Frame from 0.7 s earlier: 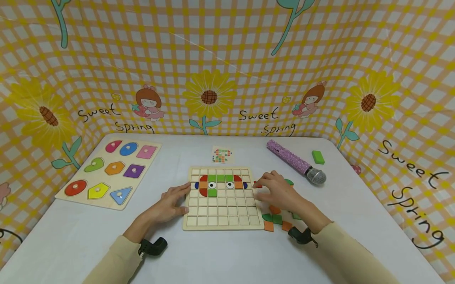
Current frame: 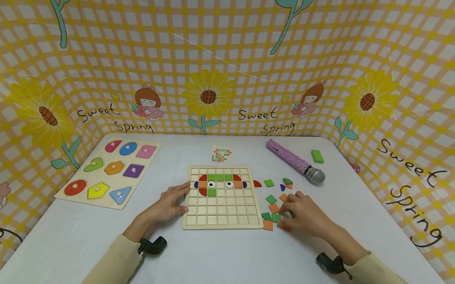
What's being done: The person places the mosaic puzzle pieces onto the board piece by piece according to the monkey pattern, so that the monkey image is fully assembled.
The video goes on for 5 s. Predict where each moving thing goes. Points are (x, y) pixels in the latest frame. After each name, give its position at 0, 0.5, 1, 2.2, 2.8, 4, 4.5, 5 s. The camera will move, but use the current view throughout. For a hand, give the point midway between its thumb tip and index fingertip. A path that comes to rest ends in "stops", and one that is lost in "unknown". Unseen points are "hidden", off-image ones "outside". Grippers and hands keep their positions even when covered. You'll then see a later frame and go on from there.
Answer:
green square tile: (276, 218) (276, 219) (260, 206) (230, 191) stops
right hand: (290, 218) (291, 219) (275, 206) (244, 191) (244, 191) (260, 186) (283, 185) (270, 183)

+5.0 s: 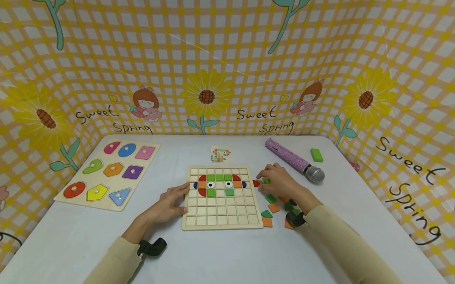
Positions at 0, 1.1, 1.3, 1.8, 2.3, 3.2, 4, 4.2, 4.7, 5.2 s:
red quarter-circle tile: (256, 184) (260, 183) (261, 183) (261, 184) (258, 183) (243, 190) (238, 191) stops
right hand: (269, 182) (269, 184) (273, 182) (274, 181) (269, 183) (253, 190) (248, 190) (248, 191) (254, 186) (280, 182)

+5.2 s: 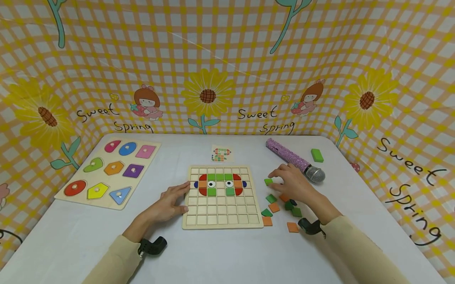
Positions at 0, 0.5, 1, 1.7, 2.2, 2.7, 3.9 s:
green quarter-circle tile: (267, 212) (267, 212) (267, 212) (265, 214) (265, 214) (259, 209) (203, 201)
right hand: (280, 182) (288, 196) (280, 211) (276, 212) (275, 213) (271, 206) (218, 199)

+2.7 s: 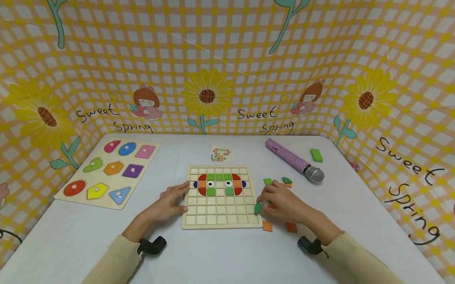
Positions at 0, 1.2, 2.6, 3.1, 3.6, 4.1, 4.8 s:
green quarter-circle tile: (258, 208) (202, 201) stops
orange square tile: (267, 226) (267, 226) (267, 226) (267, 226) (267, 224) (253, 212) (215, 201)
right hand: (270, 206) (217, 199) (261, 201) (278, 222) (282, 222) (266, 210) (230, 200)

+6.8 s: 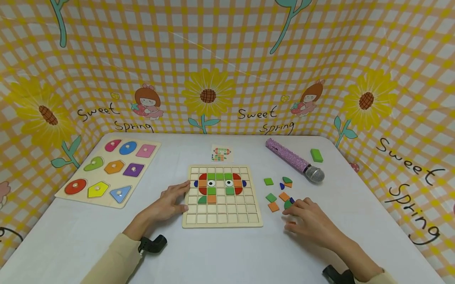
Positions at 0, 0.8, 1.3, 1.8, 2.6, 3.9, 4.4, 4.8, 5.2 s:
orange square tile: hidden (291, 227) (258, 212) (227, 200) (221, 199) stops
light green square tile: (268, 181) (268, 181) (268, 181) (268, 181) (268, 181) (268, 181) (269, 181) (260, 182) (228, 196)
right hand: (294, 220) (302, 226) (271, 212) (241, 200) (234, 199) (278, 182) (281, 181) (272, 182) (242, 194)

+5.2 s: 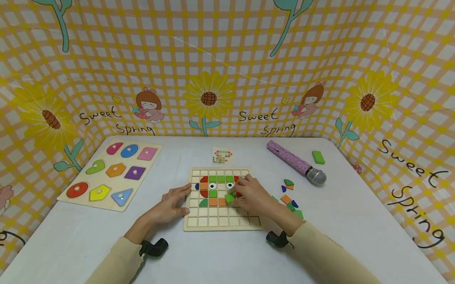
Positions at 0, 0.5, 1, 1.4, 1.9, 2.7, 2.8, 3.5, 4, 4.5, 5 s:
light green square tile: (230, 198) (207, 209) (203, 211) stops
green square tile: (274, 199) (274, 199) (274, 199) (274, 199) (274, 199) (274, 199) (274, 199) (271, 198) (243, 207) (219, 211) (213, 211)
right hand: (244, 197) (221, 208) (217, 211) (217, 211) (241, 205) (285, 199) (286, 198) (284, 197) (257, 205) (234, 209) (229, 209)

